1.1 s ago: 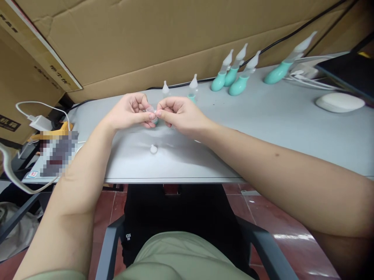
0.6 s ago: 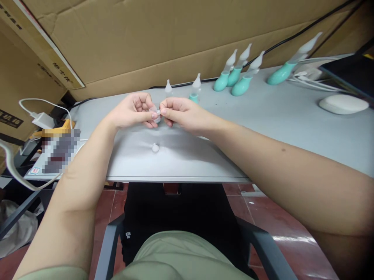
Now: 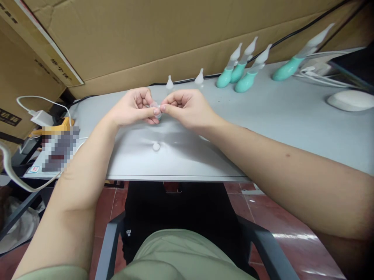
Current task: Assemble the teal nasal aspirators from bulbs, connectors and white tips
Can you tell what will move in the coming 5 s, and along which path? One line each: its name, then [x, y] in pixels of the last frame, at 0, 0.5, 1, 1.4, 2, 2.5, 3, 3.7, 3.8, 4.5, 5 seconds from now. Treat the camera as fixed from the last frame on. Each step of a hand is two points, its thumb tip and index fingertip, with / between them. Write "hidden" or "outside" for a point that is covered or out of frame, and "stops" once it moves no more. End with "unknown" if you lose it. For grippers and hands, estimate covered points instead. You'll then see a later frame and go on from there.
clear plastic connector: [157, 111] [157, 114] [153, 122] stops
white silicone aspirator tip: [156, 146] [156, 146] [156, 146] [156, 146] [156, 146] [156, 142] [163, 97] [160, 101] stops
left hand: [167, 116]/[147, 106] [165, 118]/[147, 108] [160, 130]/[151, 118] [155, 130]/[153, 123] [167, 135]/[153, 123] [153, 142]/[153, 144] [166, 96]/[157, 95] [164, 105]/[163, 100] [167, 109]/[165, 103] [173, 106]/[155, 101] [172, 108]/[157, 103]
right hand: [156, 109]/[161, 110] [151, 109]/[164, 114] [161, 119]/[169, 117] [173, 127]/[170, 130] [173, 120]/[169, 121] [170, 119]/[167, 121] [151, 99]/[168, 95] [154, 100]/[161, 101] [155, 104]/[163, 103] [153, 97]/[158, 97] [157, 98]/[159, 101]

